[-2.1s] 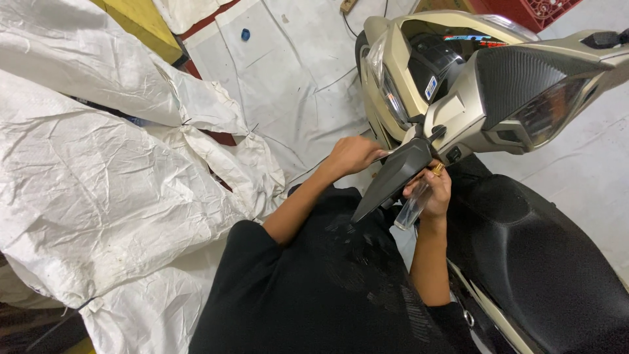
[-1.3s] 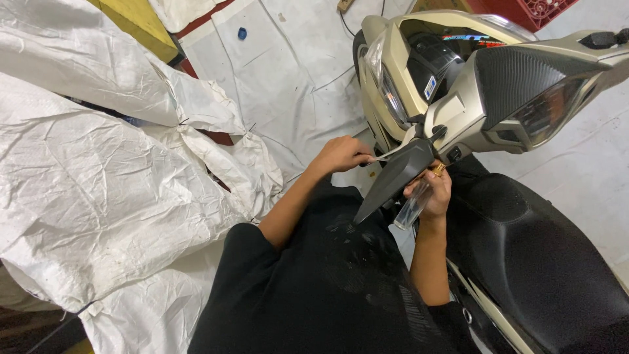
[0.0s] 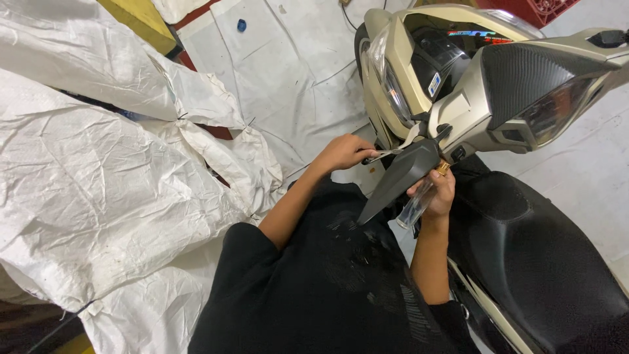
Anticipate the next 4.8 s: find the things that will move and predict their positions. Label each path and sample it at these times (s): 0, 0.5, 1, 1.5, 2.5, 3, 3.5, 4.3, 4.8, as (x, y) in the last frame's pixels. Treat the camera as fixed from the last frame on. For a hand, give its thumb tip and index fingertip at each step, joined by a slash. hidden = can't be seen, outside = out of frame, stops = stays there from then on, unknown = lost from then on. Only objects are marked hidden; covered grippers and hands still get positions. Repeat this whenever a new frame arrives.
small gray cleaning brush: (384, 152) (387, 151) (389, 150) (387, 151) (383, 155) (382, 156) (390, 155) (396, 150) (399, 147)
left hand: (375, 154)/(376, 155) (378, 151)/(378, 154) (381, 148)/(380, 152) (378, 151)/(383, 152) (377, 158)/(372, 169) (381, 157)/(362, 166) (389, 157)/(370, 159) (389, 149)/(386, 160) (394, 163)/(389, 174)

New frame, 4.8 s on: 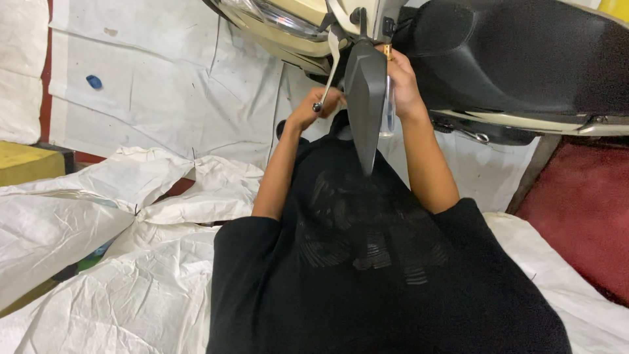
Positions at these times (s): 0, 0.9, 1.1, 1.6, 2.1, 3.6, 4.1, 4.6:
clear spray bottle with gold nozzle: (388, 94) hidden hidden (392, 49) (391, 48) (412, 88) (403, 91) (402, 113)
small gray cleaning brush: (328, 77) (328, 66) (323, 50) (319, 44) (320, 53) (348, 74) (342, 63) (342, 52)
left hand: (336, 94)/(341, 106) (322, 75)/(323, 81) (315, 59)/(315, 65) (313, 54)/(309, 69) (315, 61)/(310, 69) (348, 74)/(346, 87) (341, 72)/(339, 83) (332, 63)/(327, 77)

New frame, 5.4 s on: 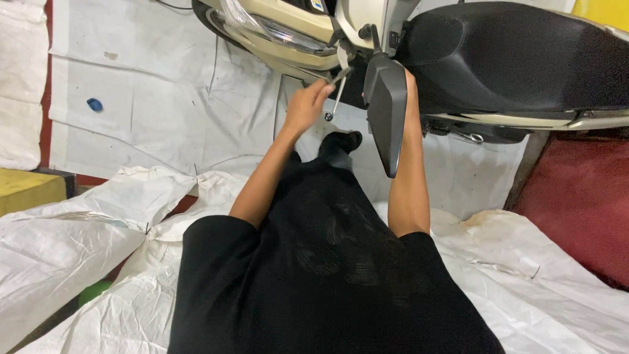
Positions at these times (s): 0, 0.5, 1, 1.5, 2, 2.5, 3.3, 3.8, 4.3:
clear spray bottle with gold nozzle: hidden hidden (356, 159) (356, 148) (370, 120) (369, 128) (376, 125) (375, 114) (363, 132)
small gray cleaning brush: (336, 79) (334, 74) (339, 79) (345, 71) (345, 81) (340, 94) (339, 53) (337, 58) (335, 53)
left hand: (330, 85)/(328, 92) (327, 81)/(320, 88) (332, 85)/(326, 83) (338, 79)/(329, 91) (336, 89)/(330, 100) (334, 100)/(331, 109) (333, 68)/(328, 79) (330, 72)/(326, 82) (329, 67)/(324, 73)
right hand: (378, 72)/(381, 63) (386, 65)/(385, 56) (369, 119)/(359, 106) (354, 133)/(368, 101) (361, 118)/(373, 93) (358, 120)/(368, 100) (368, 113)/(366, 115) (367, 102)/(368, 99) (361, 103)/(363, 96)

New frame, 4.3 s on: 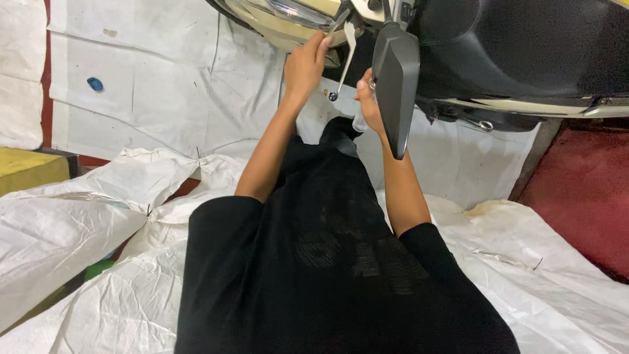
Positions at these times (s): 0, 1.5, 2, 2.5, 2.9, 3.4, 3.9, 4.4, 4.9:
clear spray bottle with gold nozzle: (364, 113) (360, 120) (368, 116) (365, 121) (364, 126) (365, 126) (362, 124) stops
small gray cleaning brush: (334, 27) (329, 38) (335, 34) (333, 37) (331, 54) (337, 64) (338, 59) (337, 65) (323, 76)
left hand: (327, 42)/(323, 50) (323, 50)/(317, 58) (327, 48)/(320, 56) (328, 51)/(321, 64) (327, 63)/(321, 67) (333, 73)/(328, 80) (332, 69)/(330, 78) (332, 74)/(326, 88) (320, 82)/(323, 99)
right hand: (362, 81)/(364, 74) (362, 86)/(356, 99) (367, 70)/(393, 74) (369, 84)/(392, 65) (369, 85)/(393, 65) (370, 85)/(390, 65) (370, 84)/(391, 61) (372, 82)/(387, 60) (380, 81)/(387, 57)

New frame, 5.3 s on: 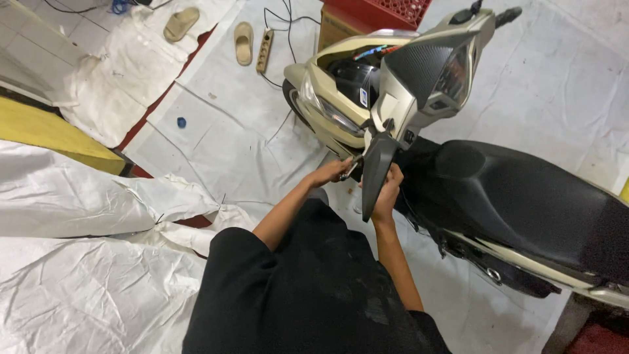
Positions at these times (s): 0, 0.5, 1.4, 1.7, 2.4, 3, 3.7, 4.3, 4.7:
clear spray bottle with gold nozzle: (363, 199) (387, 183) stops
small gray cleaning brush: (354, 160) (351, 168) hidden hidden hidden hidden hidden (352, 171) (351, 173)
left hand: (353, 159)/(343, 177) (353, 166)/(338, 182) (351, 171)/(334, 183) (356, 162)/(337, 174) (357, 162)/(335, 176) (351, 170)/(337, 186) (354, 164)/(336, 179) (352, 168)/(334, 187) (353, 168)/(332, 180)

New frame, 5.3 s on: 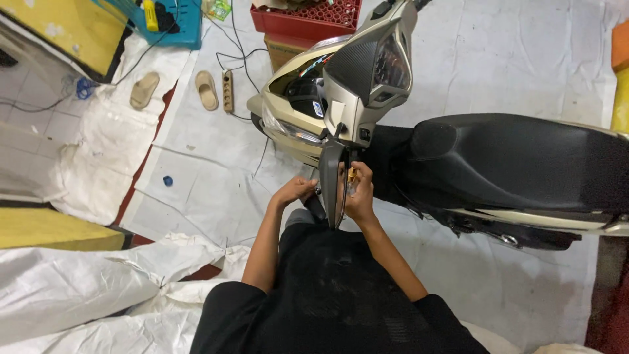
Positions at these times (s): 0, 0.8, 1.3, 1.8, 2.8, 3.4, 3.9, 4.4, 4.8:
clear spray bottle with gold nozzle: (352, 184) (354, 176) (354, 172) (353, 174) hidden hidden (329, 190) (328, 183) (327, 179)
small gray cleaning brush: hidden hidden hidden hidden hidden (325, 144) (314, 152) (319, 151) (322, 149)
left hand: (321, 180)/(304, 195) (321, 174)/(311, 190) (321, 168)/(317, 182) (320, 164)/(317, 179) (317, 155)/(318, 168) (313, 148)/(309, 164) (305, 153)/(300, 168) (310, 149)/(303, 160) (313, 149)/(304, 159)
right hand: (338, 180)/(352, 162) (339, 172)/(354, 154) (341, 168)/(356, 151) (338, 170)/(354, 154) (333, 170)/(348, 153) (338, 170)/(358, 159) (341, 172)/(360, 159) (342, 167)/(361, 153) (336, 162)/(354, 153)

